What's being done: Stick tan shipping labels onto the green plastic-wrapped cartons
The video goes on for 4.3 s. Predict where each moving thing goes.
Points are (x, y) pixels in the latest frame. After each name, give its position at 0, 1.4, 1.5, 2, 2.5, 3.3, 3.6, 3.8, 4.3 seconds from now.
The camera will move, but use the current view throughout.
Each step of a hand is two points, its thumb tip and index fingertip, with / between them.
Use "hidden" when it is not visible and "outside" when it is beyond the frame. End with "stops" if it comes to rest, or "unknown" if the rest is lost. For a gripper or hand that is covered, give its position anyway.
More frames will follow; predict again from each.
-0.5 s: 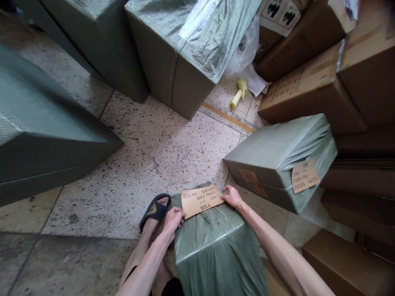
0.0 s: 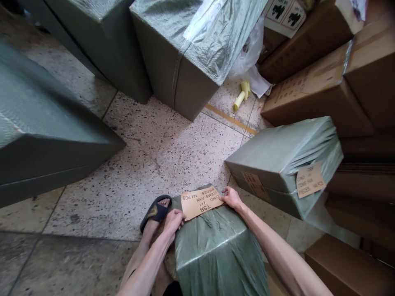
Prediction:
left hand: (184, 216)/(184, 216) (190, 219)/(187, 222) (187, 222)/(184, 222) (213, 201)/(210, 196) (211, 201)/(207, 196) (204, 207)/(195, 200) (194, 216)/(187, 207) (183, 212)/(175, 203) (230, 204)/(220, 195)
right hand: (222, 199)/(222, 193) (222, 201)/(223, 193) (222, 201)/(222, 193) (223, 201)/(222, 192) (223, 200)/(222, 191) (231, 208)/(231, 201) (231, 208)/(231, 201) (231, 208)/(232, 202) (235, 207)/(234, 201)

